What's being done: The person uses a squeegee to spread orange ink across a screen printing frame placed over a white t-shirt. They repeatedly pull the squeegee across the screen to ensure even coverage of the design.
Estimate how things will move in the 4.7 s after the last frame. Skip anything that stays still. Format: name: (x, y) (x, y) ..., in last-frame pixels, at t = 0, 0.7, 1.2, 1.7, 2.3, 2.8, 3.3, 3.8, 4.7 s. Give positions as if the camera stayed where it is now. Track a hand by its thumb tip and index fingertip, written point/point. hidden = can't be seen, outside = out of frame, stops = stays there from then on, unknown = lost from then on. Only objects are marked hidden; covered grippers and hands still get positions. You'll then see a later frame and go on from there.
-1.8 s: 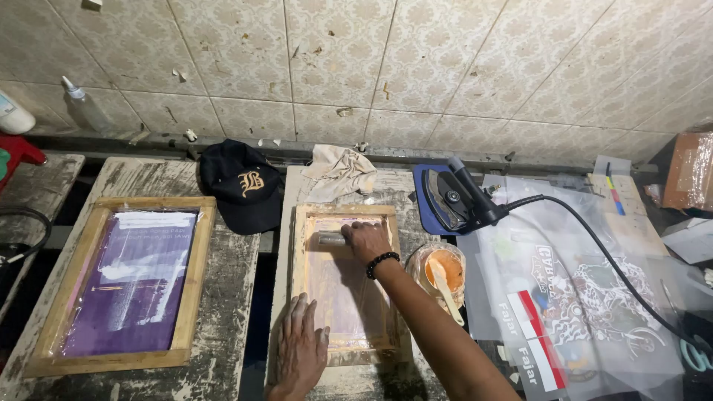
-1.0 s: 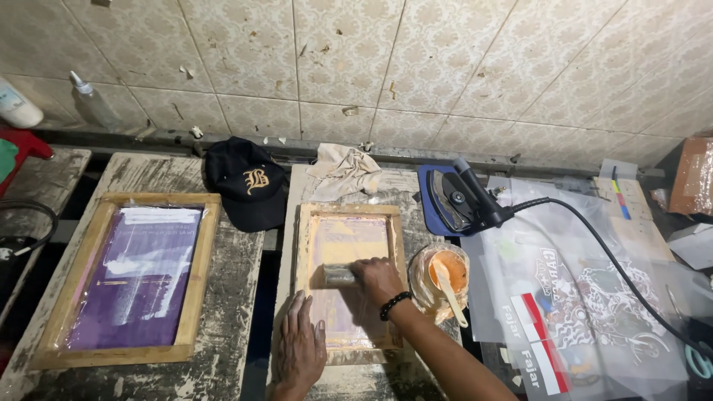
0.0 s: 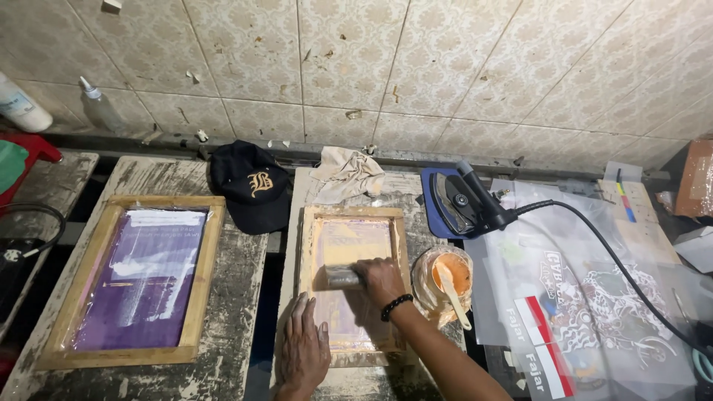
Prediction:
gray ink-stained squeegee: (349, 275) (350, 265) (349, 246) (350, 276) (342, 230) (346, 307) (391, 297) (393, 308) (404, 299)
left hand: (324, 323)/(312, 299) (324, 324)/(311, 298) (323, 325)/(312, 299) (323, 324)/(310, 298) (323, 324)/(311, 298) (311, 322)/(304, 298) (311, 323)/(302, 301) (311, 346)/(290, 320) (299, 324)/(287, 297)
right hand: (357, 276)/(351, 266) (363, 268)/(354, 258) (364, 246)/(353, 241) (361, 274)/(357, 272) (354, 228)/(348, 228) (356, 303)/(346, 294) (384, 297)/(415, 282) (391, 324)/(421, 314) (402, 318)/(411, 318)

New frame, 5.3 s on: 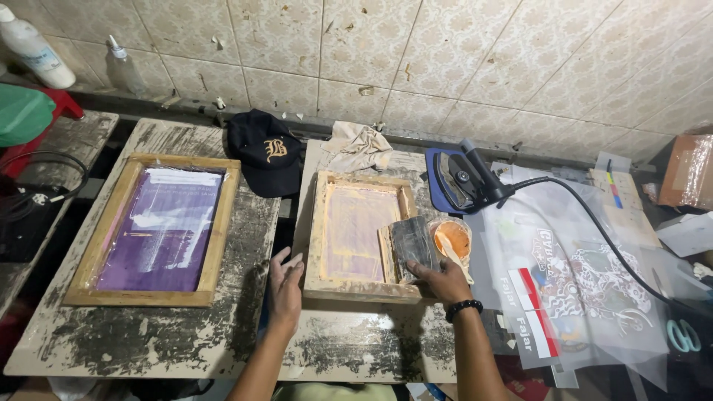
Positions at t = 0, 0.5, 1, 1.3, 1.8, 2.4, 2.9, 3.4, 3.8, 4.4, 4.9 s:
gray ink-stained squeegee: (409, 250) (398, 266) (394, 269) (384, 247) (355, 228) (353, 240) (355, 239) (353, 233) (353, 223) (352, 231) (351, 232)
left hand: (299, 264)/(291, 249) (311, 264)/(306, 240) (310, 263)/(294, 244) (321, 261)/(306, 239) stops
right hand: (410, 263)/(440, 259) (398, 283)/(450, 261) (395, 273)/(420, 266) (391, 249)/(404, 246) (373, 243)/(357, 232) (364, 243)/(360, 237) (364, 243)/(365, 240) (359, 229)/(359, 229) (361, 234)/(358, 225) (357, 235)/(361, 228) (361, 247)/(355, 224)

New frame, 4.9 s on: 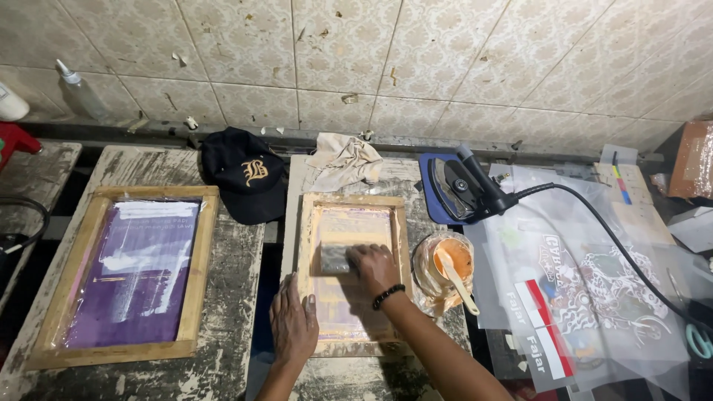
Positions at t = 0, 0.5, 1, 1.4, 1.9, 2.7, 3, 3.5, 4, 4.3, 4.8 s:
gray ink-stained squeegee: (343, 258) (347, 252) (341, 251) (343, 216) (342, 309) (391, 298) (391, 298) (401, 284) (394, 292) (389, 294) (378, 271)
right hand: (355, 274)/(347, 250) (357, 250)/(356, 254) (350, 265)/(345, 247) (356, 216)/(349, 218) (352, 319)/(348, 302) (386, 302)/(417, 279) (388, 315)/(421, 304) (400, 297)/(414, 303) (391, 308)/(421, 297) (387, 310)/(419, 297) (378, 269)/(402, 252)

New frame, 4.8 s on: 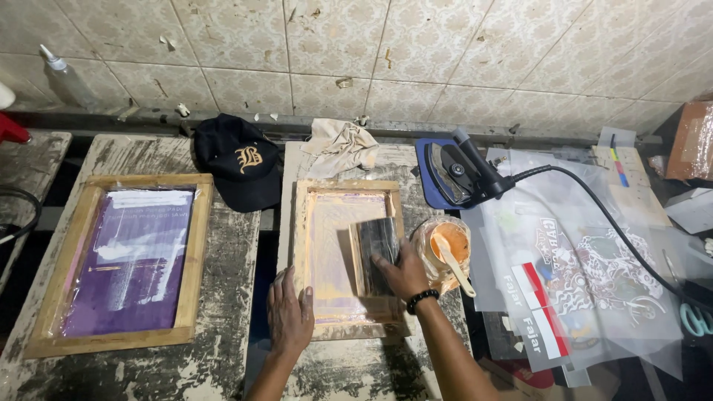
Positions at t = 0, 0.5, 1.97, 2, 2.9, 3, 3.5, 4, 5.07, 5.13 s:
gray ink-stained squeegee: (374, 256) (343, 244) (337, 228) (338, 243) (337, 213) (339, 242) (341, 243) (339, 234) (336, 222) (338, 234)
right hand: (374, 254)/(399, 237) (360, 248)/(348, 241) (345, 230)/(341, 227) (346, 239)/(343, 236) (348, 209)/(341, 208) (349, 236)/(346, 236) (352, 258)/(345, 231) (349, 232)/(343, 228) (349, 217)/(344, 215) (348, 233)/(343, 229)

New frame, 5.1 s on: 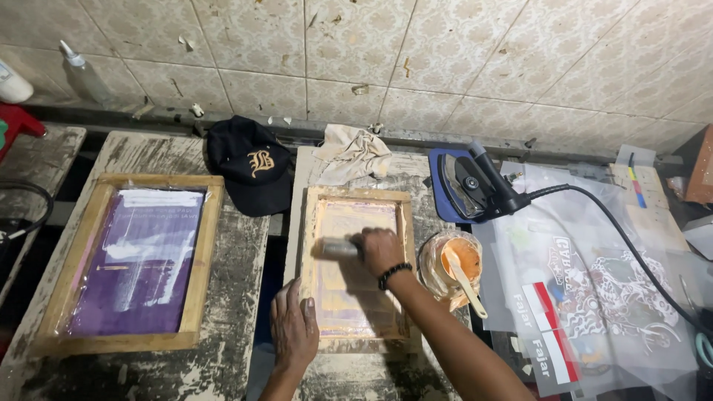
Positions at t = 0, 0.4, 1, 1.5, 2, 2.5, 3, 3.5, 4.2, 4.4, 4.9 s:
gray ink-stained squeegee: (346, 247) (351, 309) (369, 270) (350, 300) (346, 266) (352, 232) (369, 225) (350, 245) (346, 258) (355, 264) (354, 231)
left hand: (308, 300)/(301, 281) (431, 395)/(427, 365) outside (297, 300)/(295, 280) (302, 302)/(302, 282) stops
right hand: (356, 246)/(351, 242) (366, 302)/(364, 304) (384, 296)/(383, 281) (365, 307)/(352, 287) (360, 279)/(358, 260) (358, 248)/(373, 233) (376, 232)/(383, 226) (362, 254)/(358, 239) (360, 258)/(354, 252) (368, 255)/(364, 253) (365, 228)/(362, 228)

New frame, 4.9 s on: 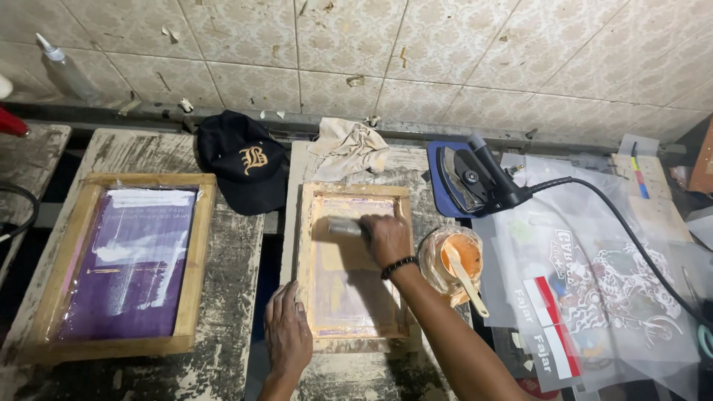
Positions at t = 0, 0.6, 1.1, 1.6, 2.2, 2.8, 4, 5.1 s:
gray ink-stained squeegee: (351, 227) (353, 228) (347, 210) (356, 250) (351, 214) (351, 248) (392, 282) (398, 290)
right hand: (362, 224)/(360, 224) (365, 233)/(360, 231) (363, 213)/(361, 217) (370, 246)/(363, 247) (368, 216)/(365, 219) (363, 251)/(360, 249) (391, 285)/(418, 263) (398, 314)/(429, 304)

